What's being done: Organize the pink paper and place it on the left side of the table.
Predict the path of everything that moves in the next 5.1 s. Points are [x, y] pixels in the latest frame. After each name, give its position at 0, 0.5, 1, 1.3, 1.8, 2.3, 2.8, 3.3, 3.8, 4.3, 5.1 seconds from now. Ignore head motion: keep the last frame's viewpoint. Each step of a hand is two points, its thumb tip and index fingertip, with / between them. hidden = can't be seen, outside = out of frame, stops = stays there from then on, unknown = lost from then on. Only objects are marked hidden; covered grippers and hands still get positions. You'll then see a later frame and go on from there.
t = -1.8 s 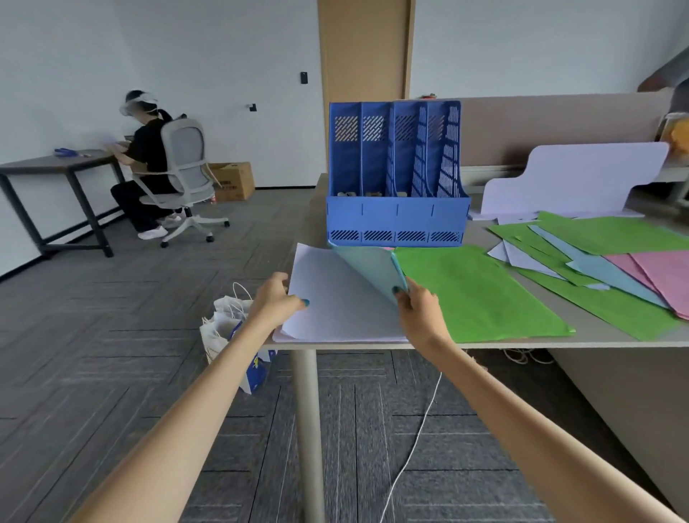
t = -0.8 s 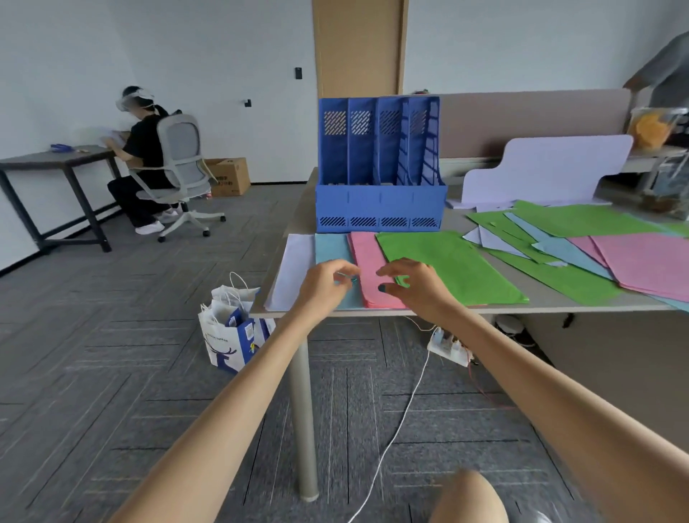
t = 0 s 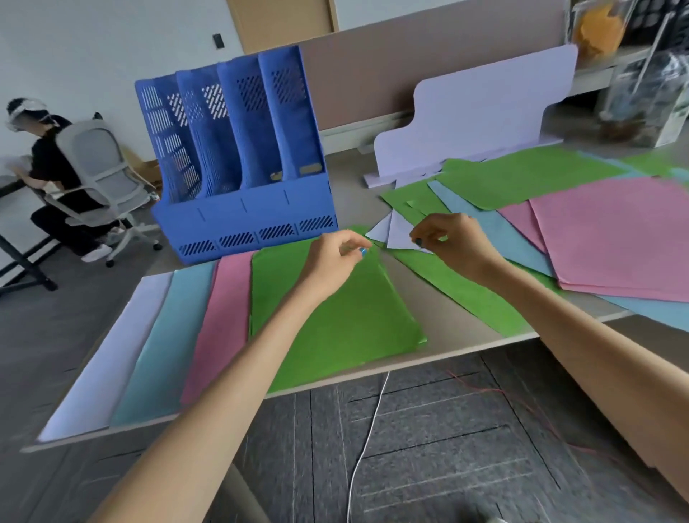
bunch of pink paper sheets: [614, 235] [614, 235] [614, 235] [614, 235] [619, 241] [573, 216] [578, 217] [588, 188] [581, 212] [600, 211] [632, 104]
left hand: [358, 251]/[370, 244] [406, 226]/[417, 219] [489, 216]/[463, 212] [516, 211]/[518, 212] [547, 218]/[528, 213] [494, 217]/[478, 211] [491, 201]/[482, 202] [523, 189]/[520, 200] [521, 223]/[485, 215] [546, 191]/[506, 179] [569, 116]/[542, 122]
right hand: [424, 239]/[414, 237] [486, 208]/[473, 206] [566, 204]/[554, 194] [591, 217]/[578, 200] [607, 210]/[590, 195] [646, 197]/[639, 191] [619, 199]/[619, 193] [632, 196]/[637, 181] [643, 195]/[628, 174] [640, 169]/[613, 174] [654, 84]/[651, 68]

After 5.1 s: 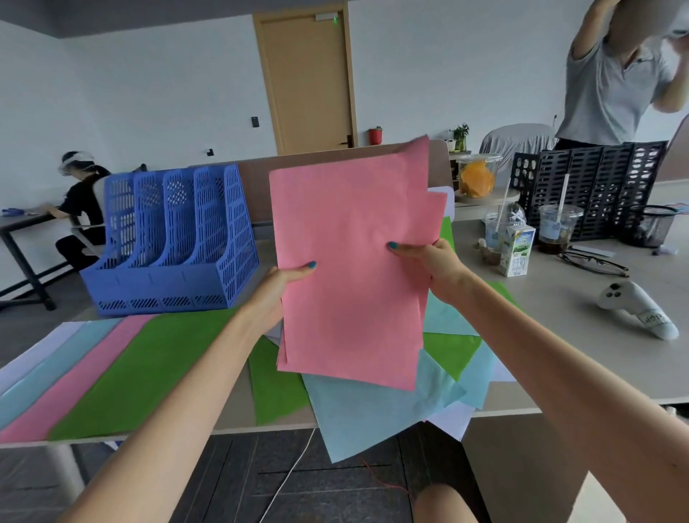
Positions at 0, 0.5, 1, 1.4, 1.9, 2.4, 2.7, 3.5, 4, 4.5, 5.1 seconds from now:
bunch of pink paper sheets: [353, 267] [352, 257] [341, 266] [328, 270] [358, 304] [366, 292] [367, 290] [398, 305] [420, 321] [431, 330] [424, 322]
left hand: [321, 266]/[318, 264] [315, 258]/[298, 252] [303, 265]/[292, 253] [278, 263]/[264, 260] [320, 302]/[309, 286] [320, 281]/[313, 271] [320, 278]/[318, 264] [361, 293]/[350, 291] [383, 310]/[380, 294] [389, 323]/[387, 307] [385, 314]/[382, 300]
right hand: [388, 252]/[392, 240] [409, 209]/[404, 209] [422, 205]/[419, 211] [433, 249]/[429, 252] [419, 273]/[417, 279] [428, 274]/[427, 282] [428, 281]/[426, 286] [438, 302]/[433, 288] [501, 314]/[497, 309] [493, 319]/[497, 312] [497, 310]/[491, 316]

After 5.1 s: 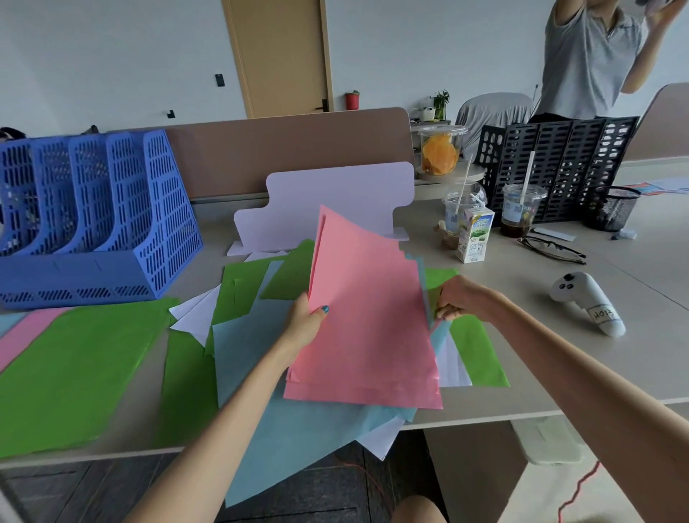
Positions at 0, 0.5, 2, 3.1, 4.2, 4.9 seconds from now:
bunch of pink paper sheets: [366, 318] [362, 322] [363, 327] [361, 322] [358, 325] [355, 330]
left hand: [323, 309]/[322, 292] [321, 312]/[319, 296] [321, 321]/[319, 306] [320, 321]/[318, 304] [324, 312]/[318, 304] [302, 217]/[284, 209]
right hand: [446, 303]/[438, 310] [434, 317]/[451, 305] [439, 321]/[446, 295] [434, 295]/[434, 295] [370, 222]/[357, 204] [352, 91]/[339, 92]

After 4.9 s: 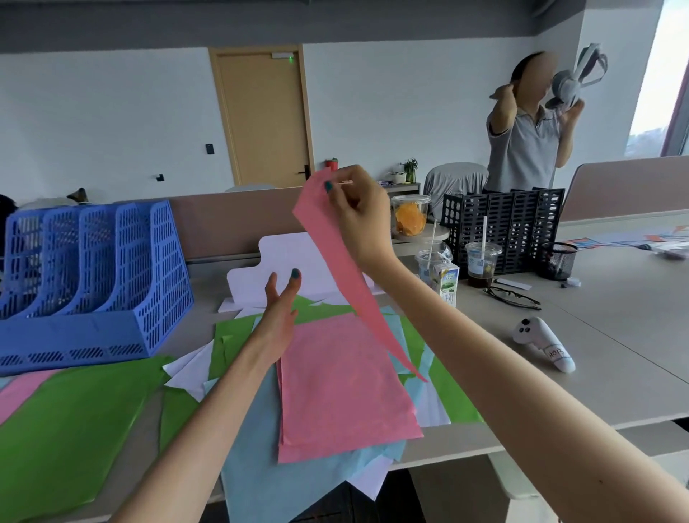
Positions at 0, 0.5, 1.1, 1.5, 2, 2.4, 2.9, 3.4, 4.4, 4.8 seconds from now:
bunch of pink paper sheets: [344, 372] [343, 335] [337, 368] [344, 386] [343, 386] [341, 381] [339, 364] [333, 317] [329, 312] [326, 295]
left hand: [296, 277]/[279, 270] [308, 286]/[317, 283] [288, 330]/[286, 334] [296, 359]/[285, 344] [291, 375]/[294, 361] [290, 374]/[293, 357] [293, 365]/[275, 351] [291, 323]/[290, 309] [277, 277]/[264, 255] [269, 267]/[271, 260]
right hand: [338, 187]/[328, 188] [358, 203]/[353, 204] [357, 323]/[371, 322] [378, 373]/[386, 367] [389, 347]/[396, 347] [362, 350]/[369, 353] [371, 355]/[366, 351] [372, 322]/[371, 326] [359, 305]/[363, 286] [352, 282]/[360, 280]

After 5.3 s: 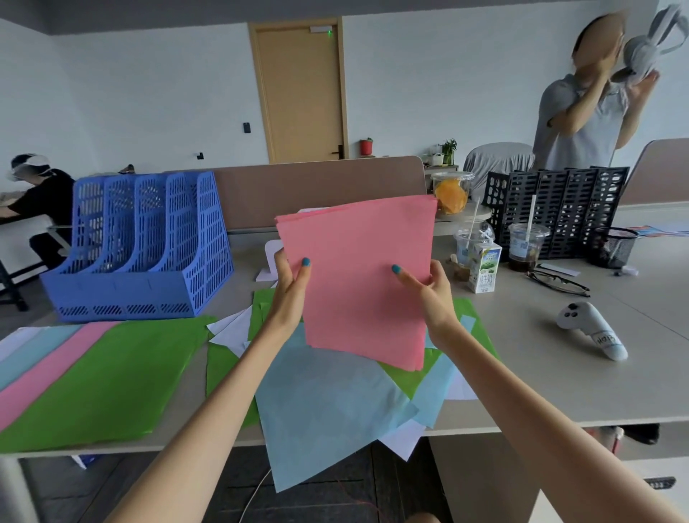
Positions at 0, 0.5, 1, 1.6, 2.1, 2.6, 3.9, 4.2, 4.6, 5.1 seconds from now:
bunch of pink paper sheets: [361, 280] [355, 269] [319, 280] [203, 320] [128, 349] [33, 372] outside [3, 378] [79, 372] [103, 380]
stack of green paper: [108, 380] [108, 380] [108, 380] [108, 380] [108, 380] [108, 380] [123, 357] [149, 323] [153, 310] [132, 344]
left hand: [308, 264]/[305, 253] [305, 256]/[311, 253] [266, 259]/[266, 259] [150, 346]/[167, 341] [51, 377]/[60, 375] outside outside outside outside [14, 378]/[19, 370]
right hand: [395, 270]/[408, 268] [395, 250]/[390, 251] [349, 267]/[346, 269] [224, 303]/[223, 305] [141, 340]/[146, 333] [83, 418]/[99, 391] [133, 392]/[121, 379] [168, 362]/[161, 370] [178, 360]/[162, 361] [160, 404]/[141, 375]

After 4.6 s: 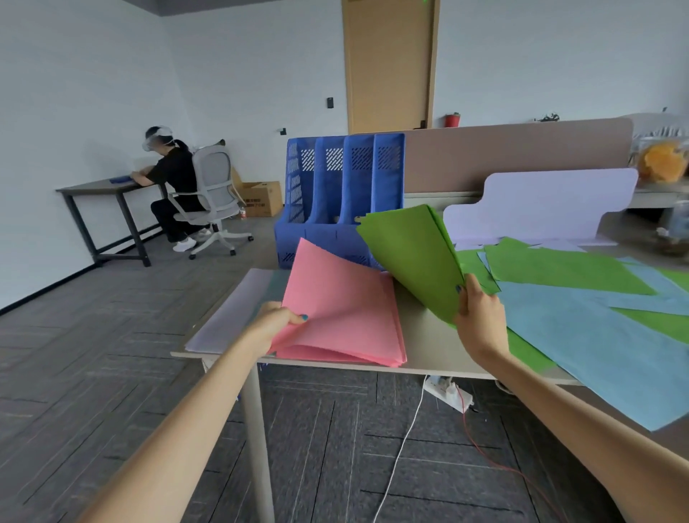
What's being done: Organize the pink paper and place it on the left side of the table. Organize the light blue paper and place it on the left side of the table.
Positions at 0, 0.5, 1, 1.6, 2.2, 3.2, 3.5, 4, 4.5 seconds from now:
bunch of pink paper sheets: [339, 307] [348, 318] [307, 307] stops
stack of green paper: [420, 257] [393, 286] [376, 312] stops
green paper sheet: [562, 269] [562, 269] [562, 269] [562, 269] [562, 269] [562, 269] [562, 269] [559, 256] [520, 277]
light blue paper sheet: [603, 345] [603, 345] [603, 345] [603, 345] [603, 345] outside outside stops
left hand: [307, 320]/[304, 310] [307, 305]/[304, 299] [315, 314]/[325, 309] [406, 329]/[417, 325] [507, 325]/[514, 317] [548, 303]/[527, 283] [552, 296]/[528, 279] [545, 275]/[533, 257] [504, 279]/[496, 274]
right hand: [475, 300]/[468, 299] [459, 338]/[434, 312] [405, 352]/[414, 340] [453, 333]/[458, 319] [592, 315]/[589, 306] [661, 285]/[652, 278] [621, 293]/[620, 269] [638, 288]/[639, 285] [597, 278]/[602, 289]

